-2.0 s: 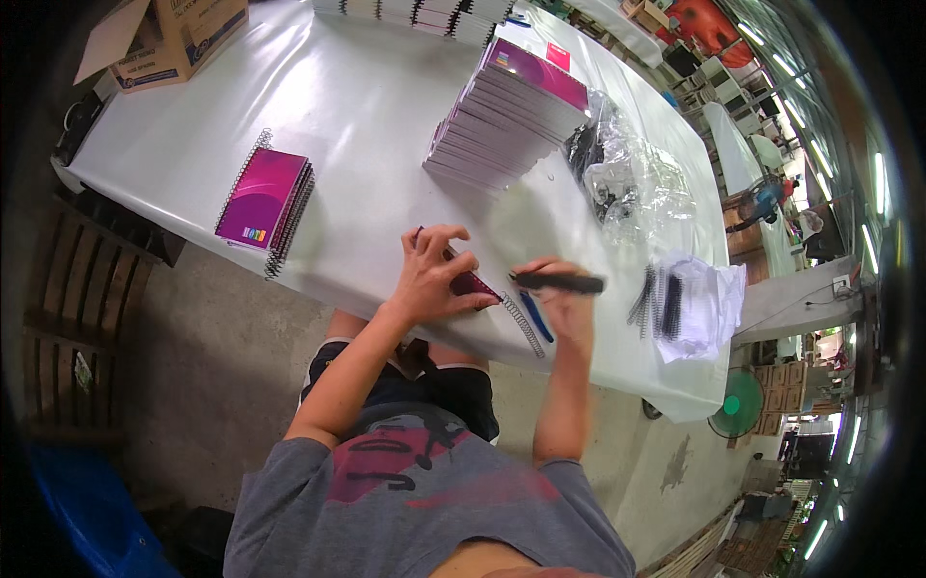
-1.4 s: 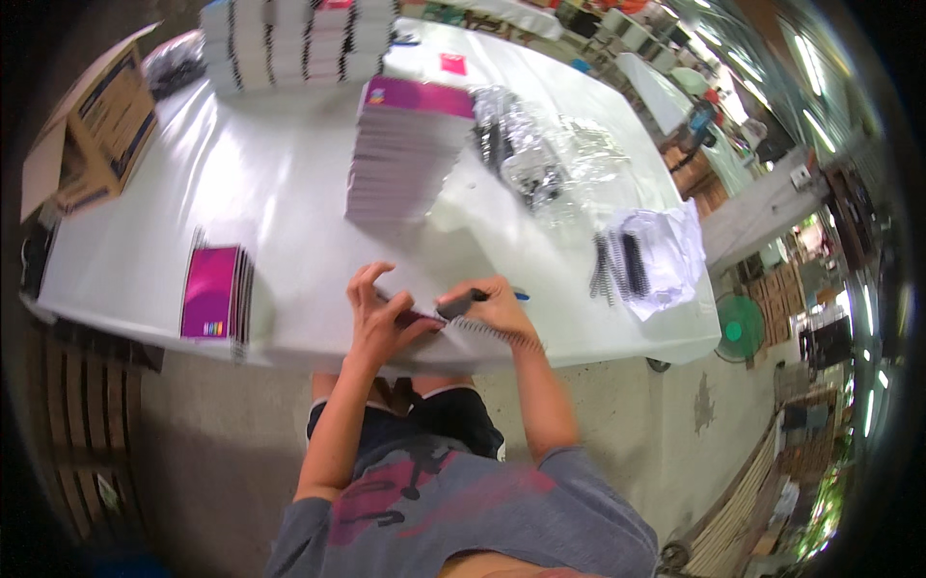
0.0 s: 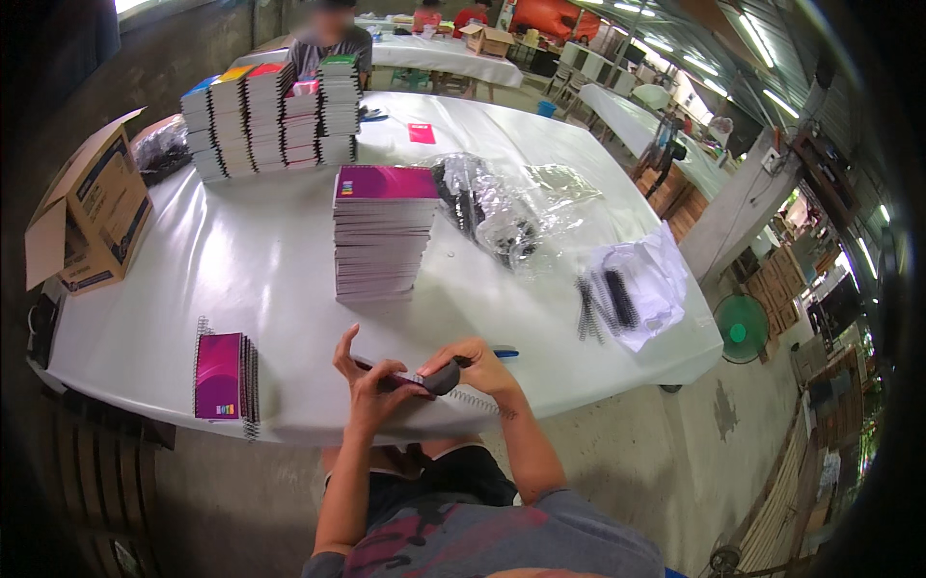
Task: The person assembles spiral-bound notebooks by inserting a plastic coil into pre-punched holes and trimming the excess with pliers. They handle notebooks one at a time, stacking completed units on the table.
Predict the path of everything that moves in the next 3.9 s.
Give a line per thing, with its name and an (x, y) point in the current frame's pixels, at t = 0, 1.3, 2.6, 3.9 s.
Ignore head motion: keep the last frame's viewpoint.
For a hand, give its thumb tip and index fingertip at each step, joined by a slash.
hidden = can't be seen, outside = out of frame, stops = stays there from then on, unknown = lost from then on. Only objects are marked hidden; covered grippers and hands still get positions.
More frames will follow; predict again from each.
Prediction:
magenta notebook: (398, 379) (406, 380) (412, 380) (381, 353)
black spiral coil: (460, 396) (429, 379) (425, 373) (392, 340)
black rubber pad: (443, 376) (433, 357) (397, 355) (499, 307)
blue-handled pliers: (501, 353) (501, 353) (501, 353) (484, 372)
left hand: (415, 388)/(402, 373) (421, 384)/(386, 361) (425, 385)/(368, 350) (384, 362)/(371, 354)
right hand: (441, 377)/(428, 370) (426, 365)/(411, 356) (407, 359)/(393, 351) (484, 384)/(485, 353)

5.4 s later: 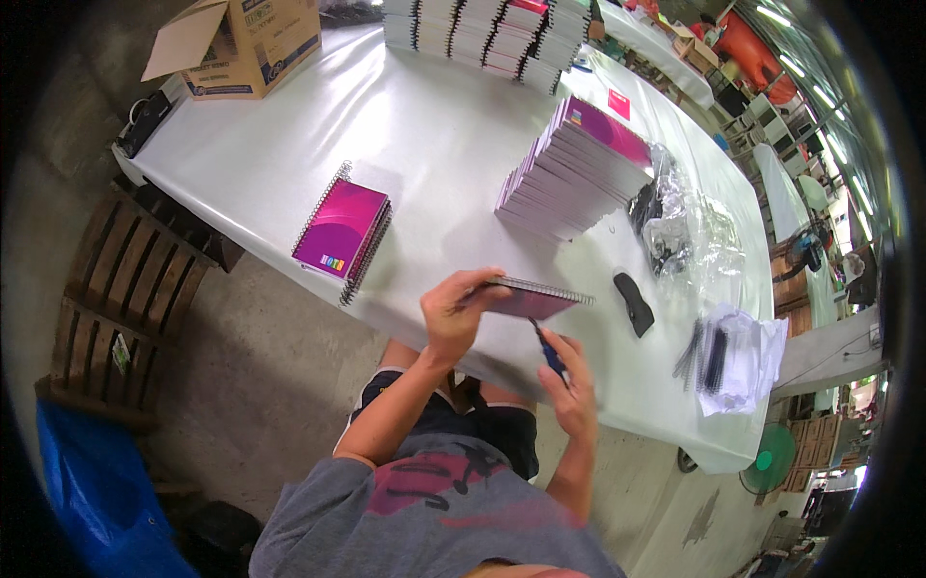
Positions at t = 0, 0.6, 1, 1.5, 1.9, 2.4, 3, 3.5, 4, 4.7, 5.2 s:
magenta notebook: (524, 301) (493, 318) (377, 314) (367, 212) (347, 229) (351, 229) (339, 226) stops
magenta notebook: (608, 131) (608, 131) (608, 131) (608, 131) (608, 131) (608, 131) (608, 131) (600, 138) (541, 271) (518, 323) (478, 340)
black spiral coil: (535, 288) (506, 291) (404, 291) (410, 231) (380, 248) (381, 253) (363, 242) stops
blue-handled pliers: (551, 354) (607, 348) stops
left hand: (499, 290)/(499, 275) (419, 292)/(400, 282) (339, 295)/(330, 294) (306, 258)/(295, 231) (292, 253)/(303, 231) (298, 241)/(317, 225) (187, 324)/(182, 299) (204, 320)/(174, 298) (556, 351)/(568, 312) (545, 341)/(531, 321) (510, 369)/(494, 346)
right hand: (542, 369)/(550, 330) (522, 345)/(540, 293) (404, 310)/(383, 233) (379, 193)/(406, 164) (363, 203)/(394, 181) (393, 187)/(378, 193) (621, 155)/(635, 152) (626, 152)/(641, 161) (574, 287)/(600, 288) (721, 357)/(739, 354) (533, 403)/(527, 400)

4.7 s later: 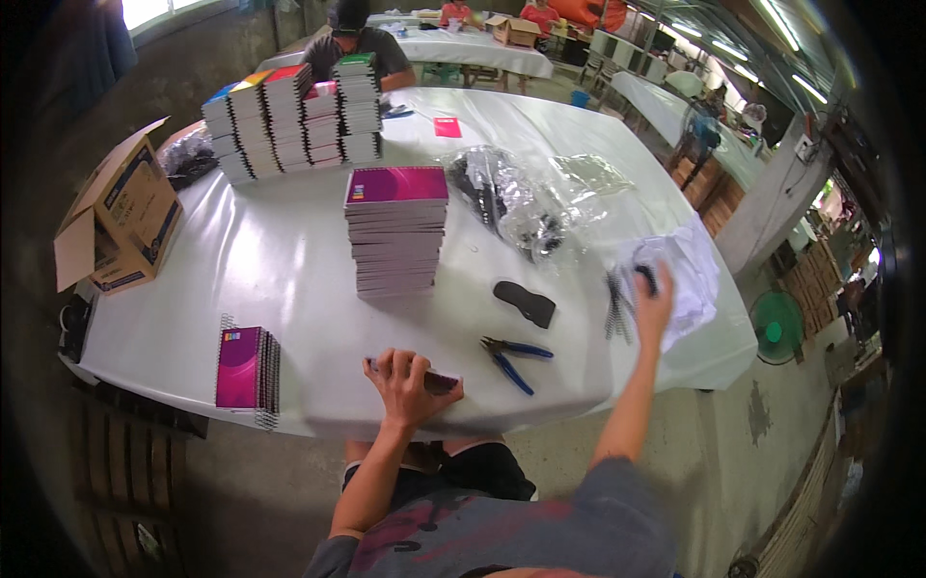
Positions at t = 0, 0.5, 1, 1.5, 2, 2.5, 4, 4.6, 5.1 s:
magenta notebook: (422, 379) (392, 410) (395, 410) (402, 398) (412, 377) (418, 372) (405, 371) stops
black spiral coil: hidden hidden hidden hidden hidden (618, 292) (489, 381) (492, 385) (491, 374)
left hand: (453, 382)/(425, 373) (434, 421)/(402, 410) (439, 424)/(404, 413) (441, 404)/(410, 393) (452, 382)/(421, 371) (455, 376)/(424, 364) (440, 376)/(411, 363) stops
right hand: (646, 292)/(665, 277) (516, 428)/(510, 428) (362, 423)/(362, 421) (382, 451)/(382, 444) (596, 316)/(599, 303) (615, 293)/(616, 275) (439, 379)/(441, 365) (443, 375)/(447, 363) (435, 373)/(446, 371)

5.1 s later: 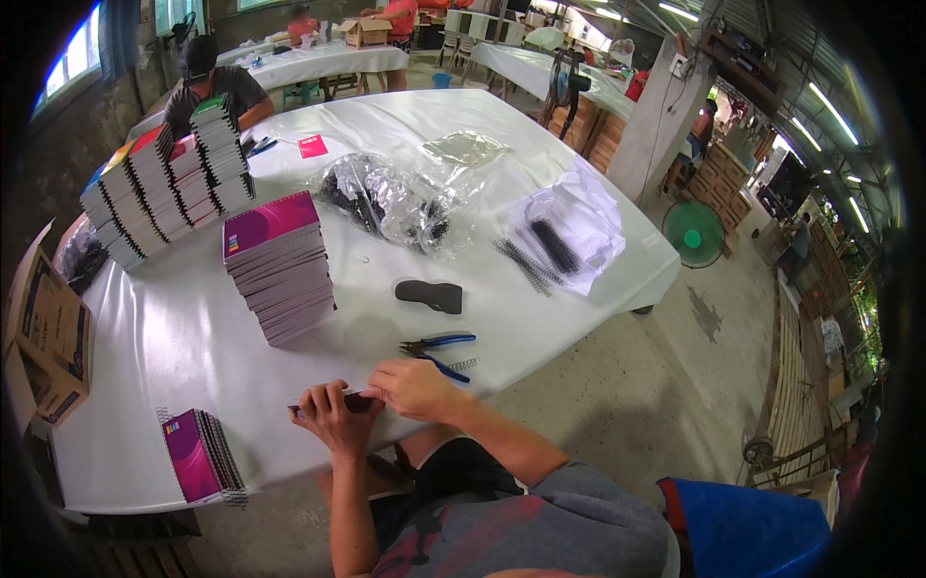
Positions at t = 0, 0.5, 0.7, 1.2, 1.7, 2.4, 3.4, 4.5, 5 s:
magenta notebook: (340, 405) (344, 403) (338, 408) (343, 414) (345, 408) (352, 409) (347, 398) (368, 386) (366, 389)
black spiral coil: (422, 376) (428, 375) (421, 376) (416, 394) (420, 393) (421, 401) (417, 393) (424, 375) (423, 377)
black rubber pad: (430, 296) (430, 296) (430, 296) (421, 290) (418, 322) (395, 377) (372, 376) (405, 358) (387, 362)
left hand: (372, 392)/(344, 389) (359, 394)/(342, 390) (359, 395)/(339, 398) (381, 407)/(346, 402) (386, 405)/(350, 400) (382, 408)/(347, 407) (361, 399)/(333, 391) (381, 388)/(353, 379) (379, 391)/(352, 384)
right hand: (369, 394)/(379, 388) (373, 394)/(387, 389) (373, 399)/(383, 393) (435, 324)/(422, 296) (420, 338)/(409, 327) (396, 384)/(380, 376) (381, 376)/(367, 369) (395, 363)/(382, 362) (387, 365)/(378, 366)

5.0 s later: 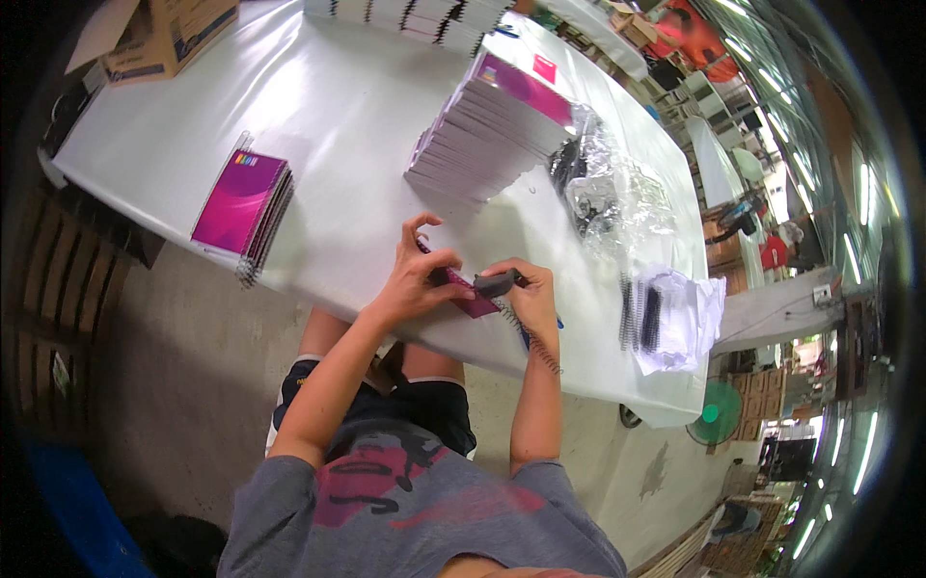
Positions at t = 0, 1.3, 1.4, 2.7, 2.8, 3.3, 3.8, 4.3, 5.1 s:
magenta notebook: (457, 286) (440, 267) (439, 266) (458, 283) (459, 283) (452, 286) (456, 302) stops
black spiral coil: (514, 321) (487, 290) (486, 289) (504, 294) (506, 294) (512, 306) (502, 327) (491, 328) (494, 333)
black rubber pad: (498, 283) (508, 243) (508, 243) (508, 243) (508, 243) (508, 243) (507, 242) (521, 244) (496, 299)
left hand: (465, 298)/(451, 272) (452, 281)/(436, 251) (452, 281)/(436, 251) (458, 283)/(456, 260) (460, 284)/(456, 262) (461, 295)/(450, 272) (462, 310)/(446, 275) stops
right hand: (494, 285)/(489, 279) (462, 277)/(470, 267) (462, 277)/(469, 267) (479, 286)/(483, 275) (476, 287)/(481, 276) (473, 288)/(478, 293) (520, 273)/(506, 249) (524, 264)/(520, 241) (486, 296)/(480, 281)

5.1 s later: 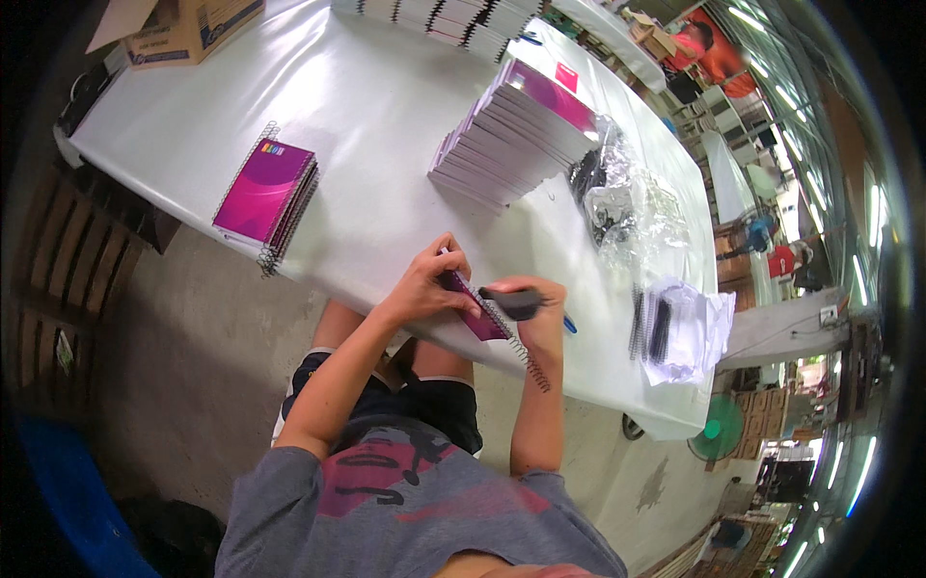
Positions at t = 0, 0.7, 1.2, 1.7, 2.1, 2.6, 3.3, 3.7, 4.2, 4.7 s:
magenta notebook: (472, 303) (474, 310) (463, 304) (463, 304) (457, 307) (462, 298) (466, 254) (479, 259) (478, 261) (465, 263)
black spiral coil: (509, 335) (499, 329) (486, 320) (479, 315) (474, 312) (480, 296) (482, 234) (494, 247) stops
black rubber pad: (512, 302) (476, 276) (475, 286) (464, 271) (460, 266) (546, 242) (559, 271) stops
blue-handled pliers: (566, 324) (566, 324) (566, 324) (566, 324) (566, 324) (566, 324) (562, 325) (525, 325) (494, 301) (486, 310)
left hand: (476, 314)/(461, 281) (469, 307)/(442, 268) (464, 307)/(441, 257) (468, 311)/(438, 252) (459, 316)/(449, 258) (441, 251)/(440, 250) (428, 251)/(421, 244) (446, 264)/(425, 231) (463, 269)/(433, 234) (459, 279)/(441, 248)
right hand: (503, 298)/(498, 283) (483, 285)/(476, 272) (480, 287)/(473, 272) (477, 283)/(468, 268) (471, 277)/(463, 260) (567, 262)/(566, 243) (517, 323)/(538, 304) (483, 333)/(498, 306) (480, 315)/(490, 285) (473, 321)/(482, 291)

